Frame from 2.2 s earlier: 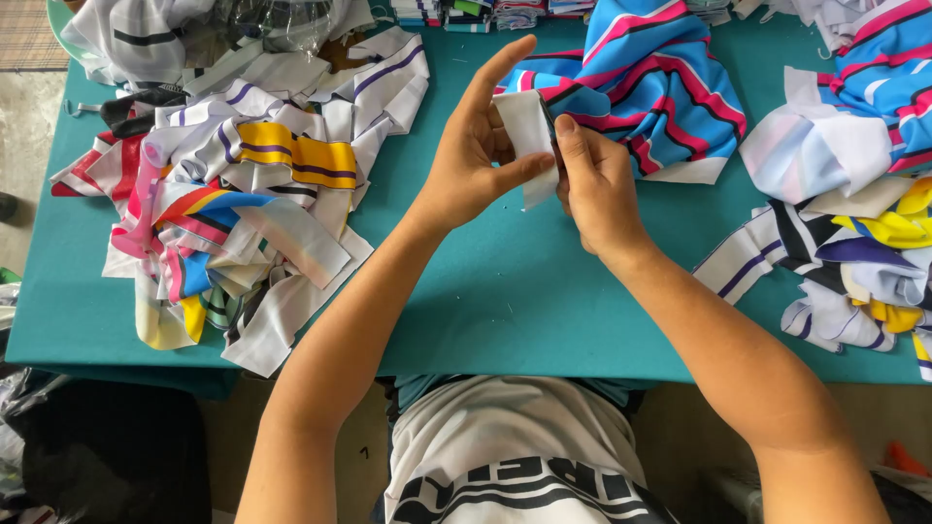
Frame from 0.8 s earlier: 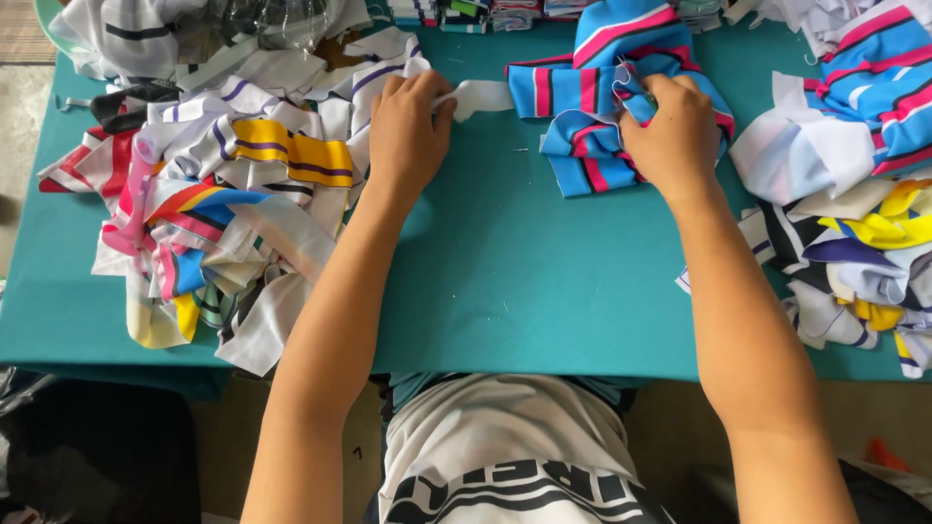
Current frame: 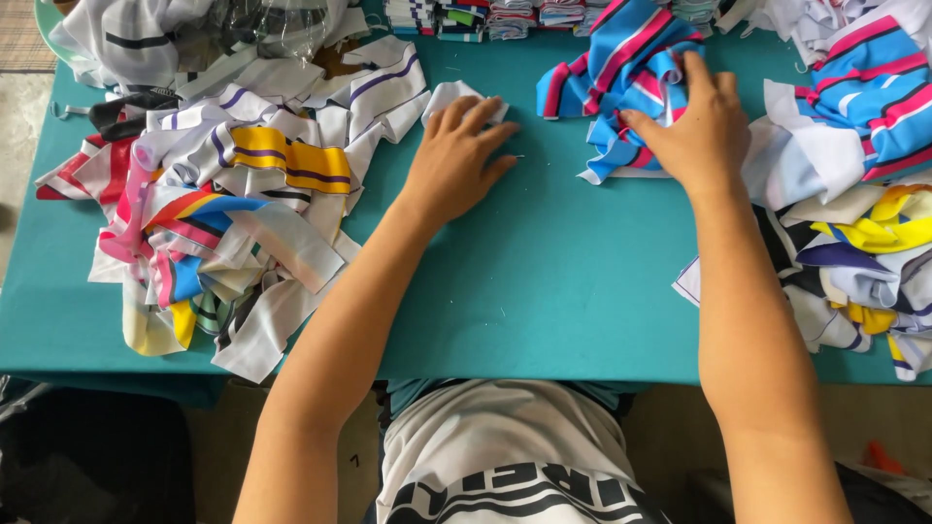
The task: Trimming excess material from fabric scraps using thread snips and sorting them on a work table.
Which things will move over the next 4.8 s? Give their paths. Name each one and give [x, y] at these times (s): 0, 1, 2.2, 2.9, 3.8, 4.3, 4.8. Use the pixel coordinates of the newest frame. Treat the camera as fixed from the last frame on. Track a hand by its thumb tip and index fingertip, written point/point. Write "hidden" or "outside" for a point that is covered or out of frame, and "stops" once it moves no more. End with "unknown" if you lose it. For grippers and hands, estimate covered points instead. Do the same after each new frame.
blue fabric with pink stripes: [626, 87] [510, 169] [608, 111] [591, 130] [579, 107] [542, 128] [502, 129]
black thread snips: hidden [538, 151] [565, 119] hidden [704, 78] [633, 120] [682, 86]
white fabric strip: [454, 99] [433, 101] [541, 135] hidden hidden hidden hidden
left hand: [514, 159]/[517, 126] [426, 109]/[441, 88] [532, 135]/[536, 127] [546, 181]/[542, 144] [431, 92]/[441, 71] [498, 122]/[501, 106] [333, 96]/[290, 50]
right hand: [626, 116]/[684, 59] [536, 165]/[533, 143] [535, 143]/[526, 105] outside [659, 74]/[665, 97] [587, 159]/[601, 124] [642, 122]/[663, 119]

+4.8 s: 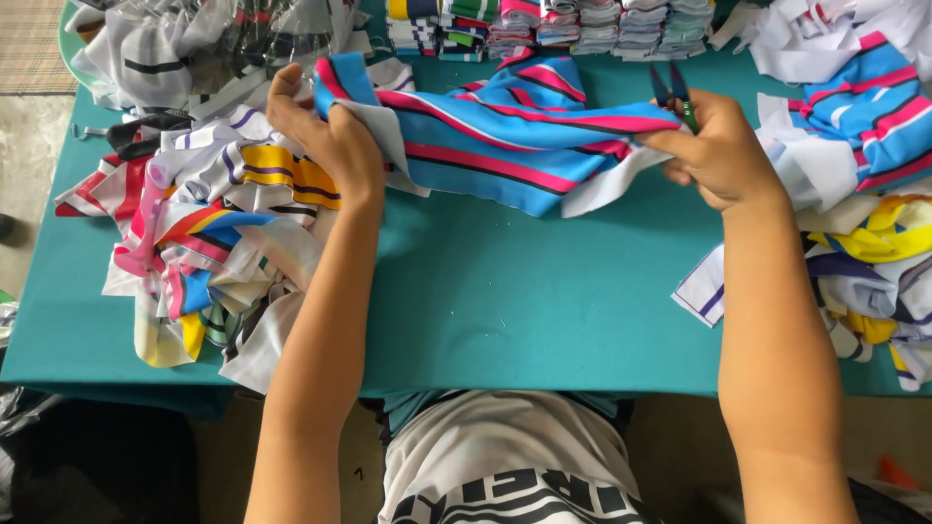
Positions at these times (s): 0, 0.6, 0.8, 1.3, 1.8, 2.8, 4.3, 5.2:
blue fabric with pink stripes: [502, 146] [472, 137] [469, 135] [539, 154] [539, 170] [520, 182] [527, 170] [450, 185]
black thread snips: [677, 102] [614, 124] [593, 141] [760, 75] [833, 82] [688, 130] [805, 73] [601, 143]
left hand: [340, 116]/[299, 73] [535, 170]/[515, 169] [531, 150]/[523, 163] [522, 174]/[493, 131] [461, 180]/[431, 181] [468, 120]/[439, 81] [402, 97]/[400, 85] [572, 206]/[577, 155]
right hand: [639, 137]/[659, 134] [583, 144]/[589, 147] [551, 165]/[571, 161] [684, 89]/[703, 84] [760, 77]/[783, 78] [650, 167]/[647, 154] [740, 83]/[750, 86] [538, 158]/[544, 161]

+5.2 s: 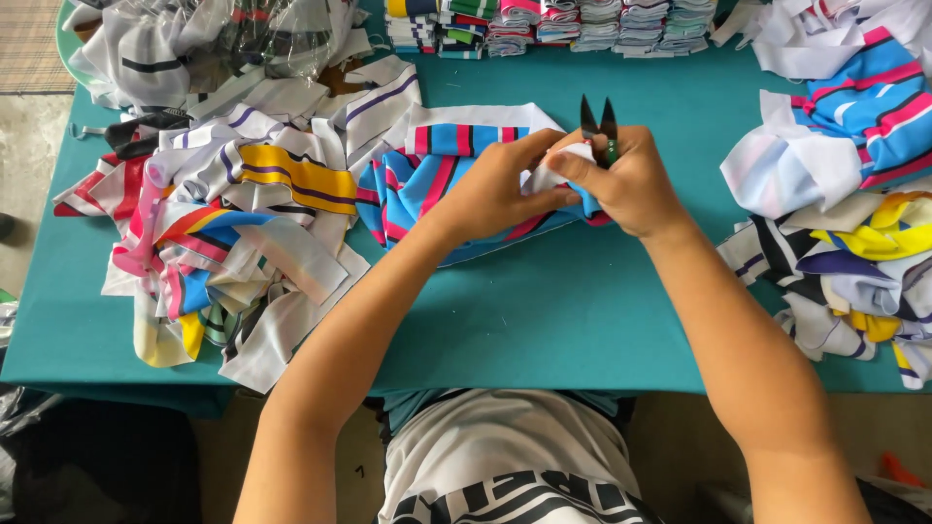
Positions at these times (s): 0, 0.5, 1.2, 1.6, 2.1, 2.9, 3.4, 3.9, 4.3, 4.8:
blue fabric with pink stripes: [449, 178] [460, 204] [468, 171] [483, 136] [509, 138] [471, 196] [524, 193] [510, 181] [499, 171] [473, 182]
black thread snips: [601, 134] [625, 108] [695, 89] [728, 76] [707, 98] [561, 156] [672, 98] [650, 125] [631, 110] [590, 173]
left hand: [573, 199]/[577, 147] [545, 175]/[541, 170] [584, 211]/[548, 122] [435, 98]/[447, 98] [495, 147]/[533, 106] [483, 161]/[475, 164] [552, 121]/[549, 110] [513, 64]/[495, 0] [552, 197]/[528, 127] [468, 217]/[457, 124]
right hand: [537, 150]/[543, 153] [588, 124]/[584, 138] [639, 100]/[655, 122] [664, 88]/[697, 96] [648, 106]/[662, 113] [550, 168]/[552, 147] [626, 113]/[621, 103] [606, 151]/[618, 159] [596, 117]/[612, 105] [577, 185]/[581, 183]

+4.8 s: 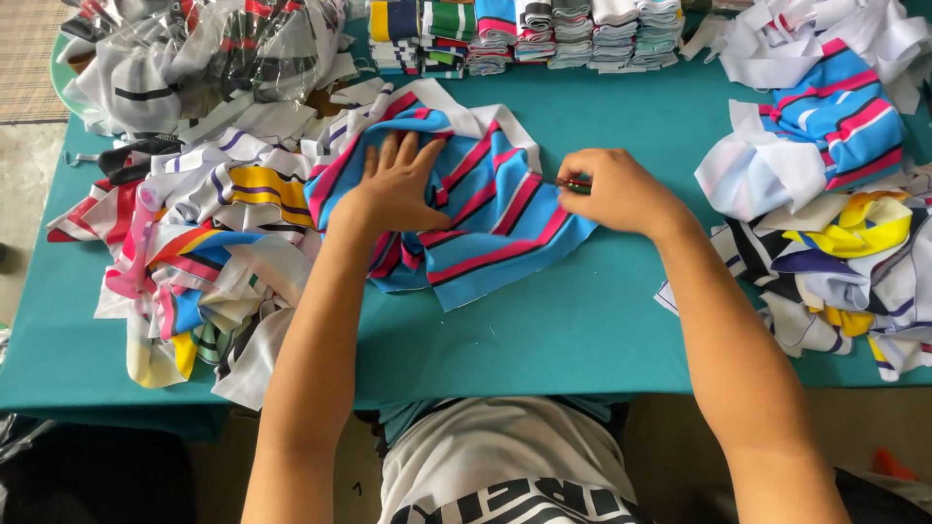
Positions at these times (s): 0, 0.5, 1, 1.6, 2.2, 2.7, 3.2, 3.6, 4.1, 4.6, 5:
blue fabric with pink stripes: [459, 196] [439, 192] [426, 191] stops
black thread snips: [571, 183] [581, 165] [592, 142] [600, 139] [594, 140] [593, 145] [586, 126] [619, 139] [592, 158] stops
left hand: [455, 230]/[441, 141] [546, 201]/[563, 168] [525, 183]/[519, 178] [526, 155]/[508, 177] [538, 160]/[519, 139] [548, 183]/[549, 166] [541, 175]/[542, 158] [544, 168]/[543, 143] [552, 189]/[562, 157] stops
right hand: [559, 196]/[563, 193] [548, 200]/[564, 170] [557, 174]/[565, 172] [562, 167]/[568, 174] [556, 172]/[567, 169] [558, 178]/[558, 164] [575, 150]/[568, 132] [589, 145]/[597, 145] [569, 155]/[593, 166] [560, 152]/[602, 175] [561, 148]/[608, 172]

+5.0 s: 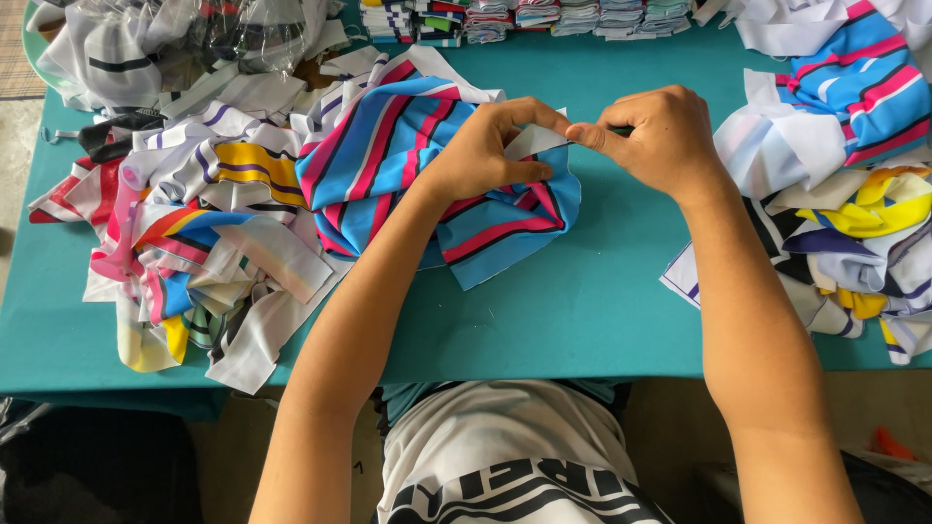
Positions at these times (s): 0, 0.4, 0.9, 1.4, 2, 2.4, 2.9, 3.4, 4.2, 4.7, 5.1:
left hand: [556, 175]/[568, 137] [557, 175]/[569, 135] [556, 176]/[571, 134] [555, 176]/[569, 134] [558, 171]/[576, 125] [557, 164]/[570, 127] [557, 167]/[571, 126] [557, 168]/[571, 125] [554, 168]/[577, 122] stops
right hand: [568, 125]/[618, 151] [573, 126]/[619, 150] [573, 122]/[623, 149] [573, 123]/[628, 151] [583, 116]/[655, 142] [570, 122]/[626, 146] [570, 122]/[616, 143] [571, 120]/[621, 146] stops

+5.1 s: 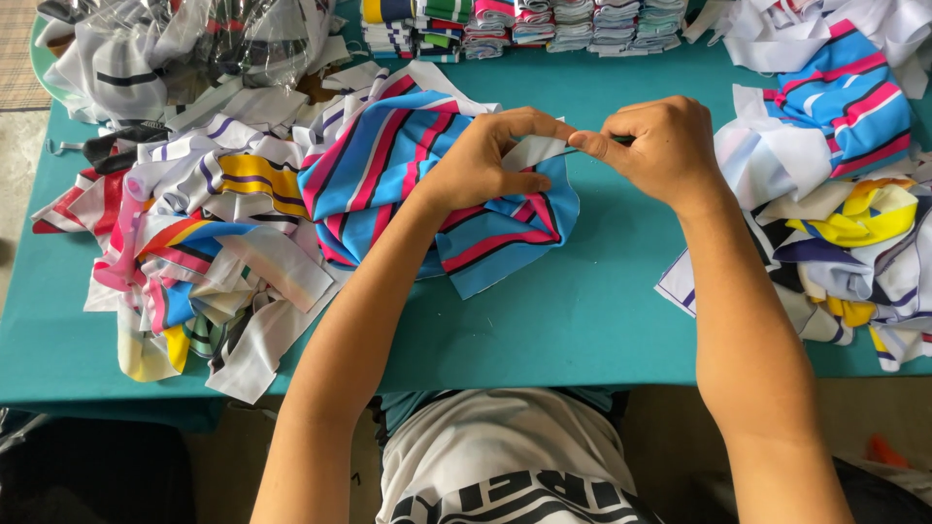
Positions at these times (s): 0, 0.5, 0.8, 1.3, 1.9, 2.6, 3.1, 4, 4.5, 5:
blue fabric with pink stripes: [431, 180] [430, 179] [430, 180] [428, 180] [427, 181] [423, 173] [416, 174] stops
black thread snips: [597, 144] [594, 144] [590, 146] [593, 145] [599, 126] [653, 92] [614, 110] [574, 107] [543, 141] [539, 140]
left hand: [549, 182]/[571, 135] [551, 188]/[571, 142] [550, 188]/[570, 138] [549, 186]/[573, 134] [559, 177]/[576, 107] [540, 138]/[527, 161] [537, 139]/[525, 108] [515, 102]/[514, 81] [507, 101]/[504, 76] [515, 106]/[512, 84]
right hand: [573, 128]/[620, 161] [569, 133]/[628, 158] [566, 133]/[622, 159] [570, 132]/[627, 158] [560, 147]/[565, 138] [598, 108]/[624, 120] [569, 118]/[572, 126] [593, 100]/[565, 136] [553, 134]/[529, 164] [540, 137]/[533, 166]

